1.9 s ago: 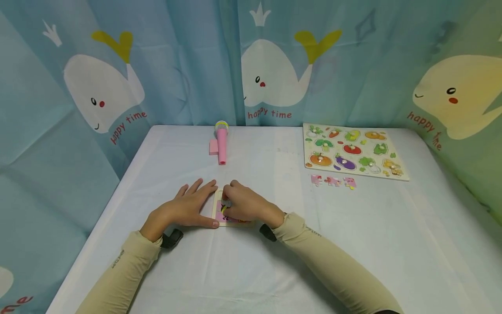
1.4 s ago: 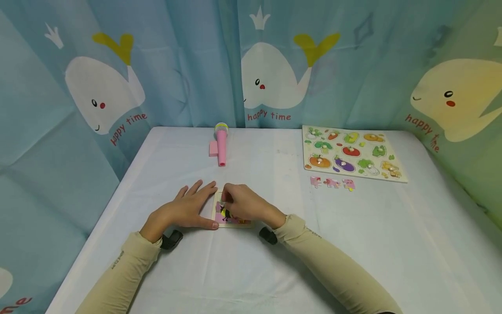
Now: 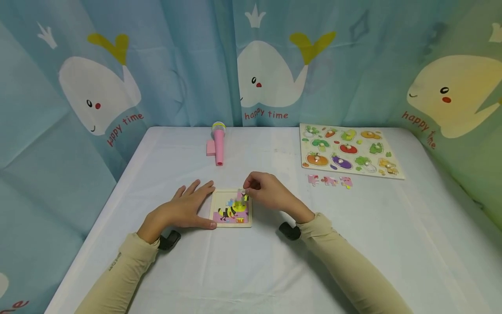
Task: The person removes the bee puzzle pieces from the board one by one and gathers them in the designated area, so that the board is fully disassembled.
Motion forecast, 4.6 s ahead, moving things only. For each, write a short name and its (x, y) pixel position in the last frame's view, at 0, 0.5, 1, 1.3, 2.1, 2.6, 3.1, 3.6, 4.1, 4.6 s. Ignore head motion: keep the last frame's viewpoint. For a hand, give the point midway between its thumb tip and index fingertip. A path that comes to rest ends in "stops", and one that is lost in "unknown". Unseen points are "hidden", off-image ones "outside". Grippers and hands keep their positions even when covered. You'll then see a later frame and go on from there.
pink puzzle piece with bee tail: (242, 196) (258, 194) (272, 192) (279, 191) (297, 188) (308, 188) (313, 189) (316, 190) (316, 192) hidden
right hand: (256, 191) (271, 189) (285, 187) (291, 186) (309, 183) (321, 183) (326, 184) (328, 187) (327, 184) (310, 183)

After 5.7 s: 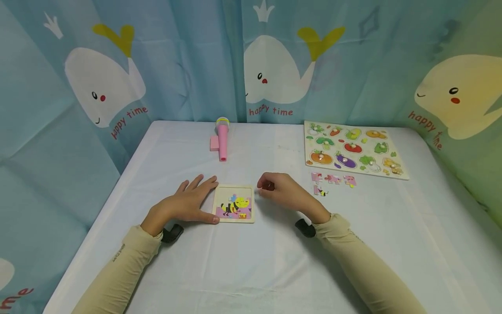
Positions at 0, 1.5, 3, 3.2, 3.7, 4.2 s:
right hand: (269, 191) (245, 204) (243, 197) (244, 198) (243, 200) (245, 192)

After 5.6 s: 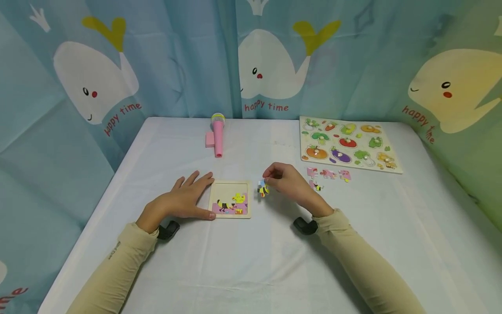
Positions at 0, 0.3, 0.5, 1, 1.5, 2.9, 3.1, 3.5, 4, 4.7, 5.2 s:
puzzle piece with blue wings and stripes: (263, 188) (269, 187) (273, 186) (284, 185) (297, 183) (328, 184) (330, 184) (331, 185) (331, 186) hidden hidden
right hand: (275, 180) (280, 180) (285, 179) (296, 177) (308, 176) (339, 177) (340, 178) (341, 179) (339, 175) (313, 171) (291, 174)

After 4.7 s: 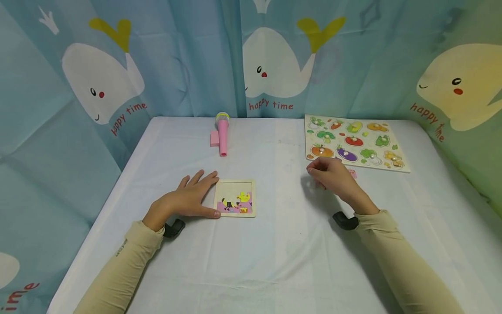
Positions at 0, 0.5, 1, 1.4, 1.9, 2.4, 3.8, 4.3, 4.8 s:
yellow bee head puzzle piece: (245, 197) (245, 197) (245, 197) (245, 197) (245, 197) (244, 197) (244, 196) (244, 194) (256, 190)
right hand: (318, 170) (296, 173) (273, 181) (262, 187) (253, 195) (252, 199) (255, 191) (256, 190) (269, 187)

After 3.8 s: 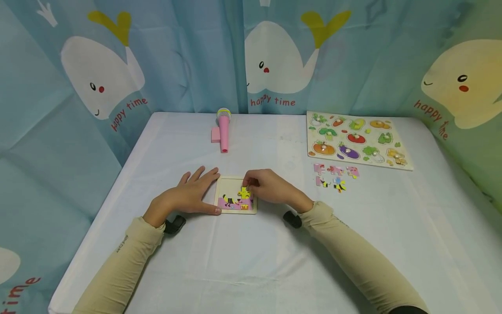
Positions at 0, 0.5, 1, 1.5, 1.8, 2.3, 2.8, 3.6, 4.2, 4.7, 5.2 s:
yellow bee head puzzle piece: (245, 194) (245, 192) (257, 188) (271, 187) (280, 185) (297, 183) (314, 179) (338, 177) (353, 179) (355, 182) (354, 184)
right hand: (256, 189) (258, 187) (270, 185) (282, 183) (291, 181) (307, 178) (326, 175) (350, 171) (364, 173) stops

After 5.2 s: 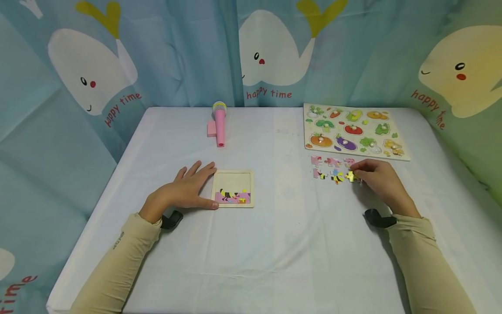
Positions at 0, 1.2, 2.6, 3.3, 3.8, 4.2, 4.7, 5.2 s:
right hand: (362, 169) (316, 161) (244, 188) (234, 199) (234, 200) (234, 200) (231, 198) (231, 196)

